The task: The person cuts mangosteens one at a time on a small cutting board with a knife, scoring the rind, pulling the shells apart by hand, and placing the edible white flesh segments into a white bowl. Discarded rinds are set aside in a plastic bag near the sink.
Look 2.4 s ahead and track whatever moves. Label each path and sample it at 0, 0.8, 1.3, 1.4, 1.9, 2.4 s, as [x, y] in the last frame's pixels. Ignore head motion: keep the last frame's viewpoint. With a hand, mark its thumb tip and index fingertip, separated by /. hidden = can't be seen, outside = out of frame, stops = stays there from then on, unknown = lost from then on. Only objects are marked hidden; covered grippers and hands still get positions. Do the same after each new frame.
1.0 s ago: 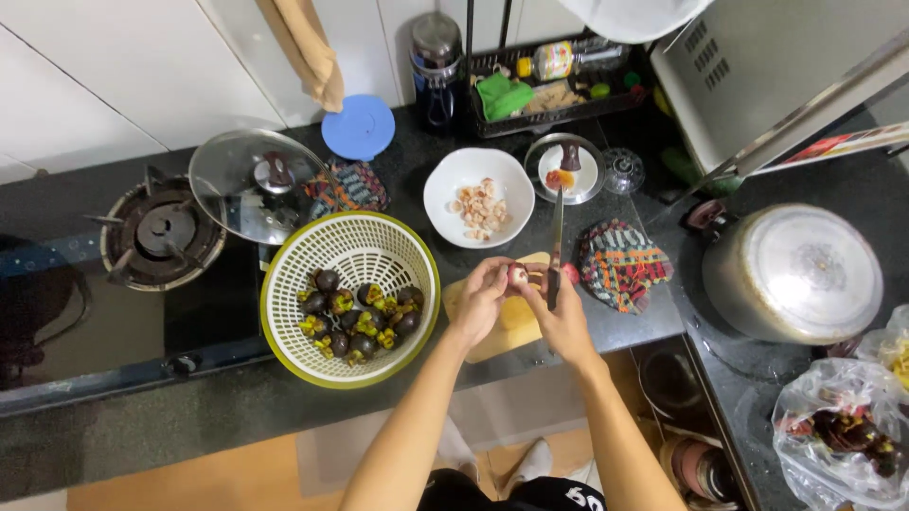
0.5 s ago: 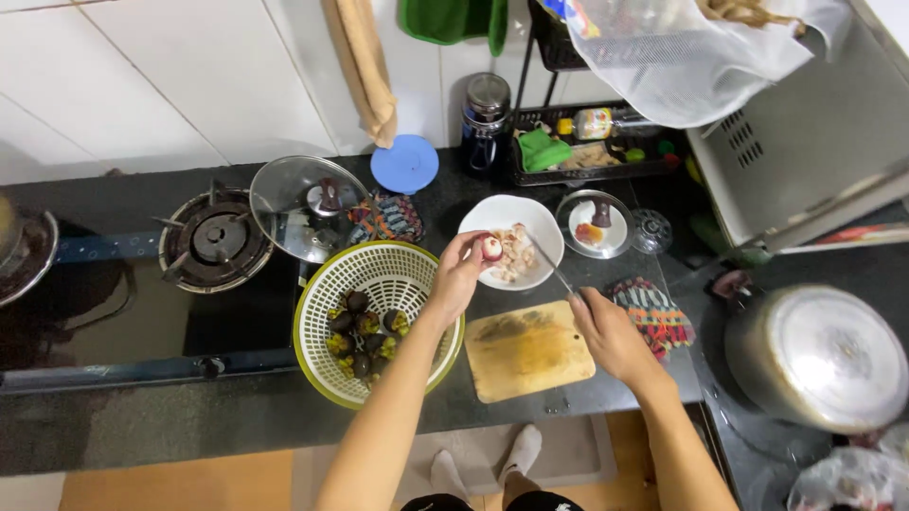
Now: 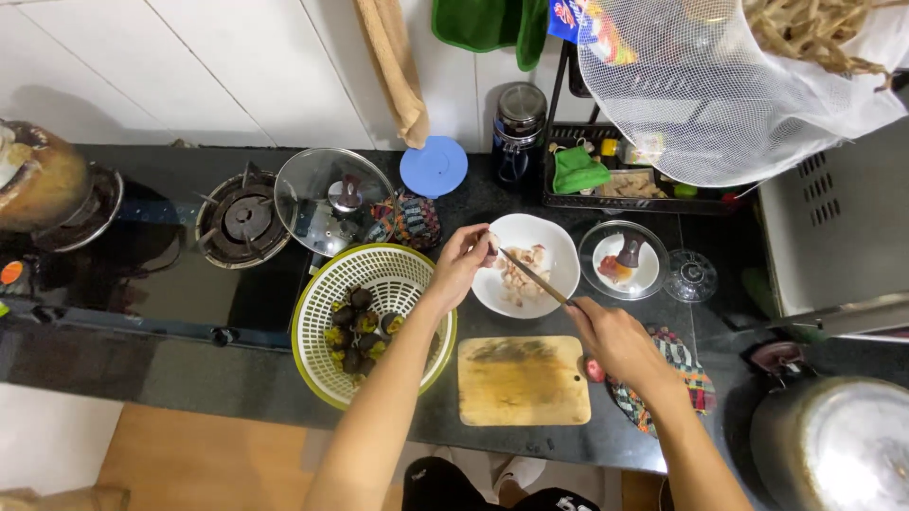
left hand: [484, 239]/[489, 227] [499, 241]/[499, 224] [507, 241]/[499, 229] [511, 241]/[502, 230] [508, 240]/[504, 233] [500, 242]/[506, 229]
right hand: [571, 311]/[576, 306] [560, 298]/[565, 303] [550, 302]/[559, 304] [551, 301]/[560, 304] [552, 298]/[560, 307] [569, 298]/[574, 307]

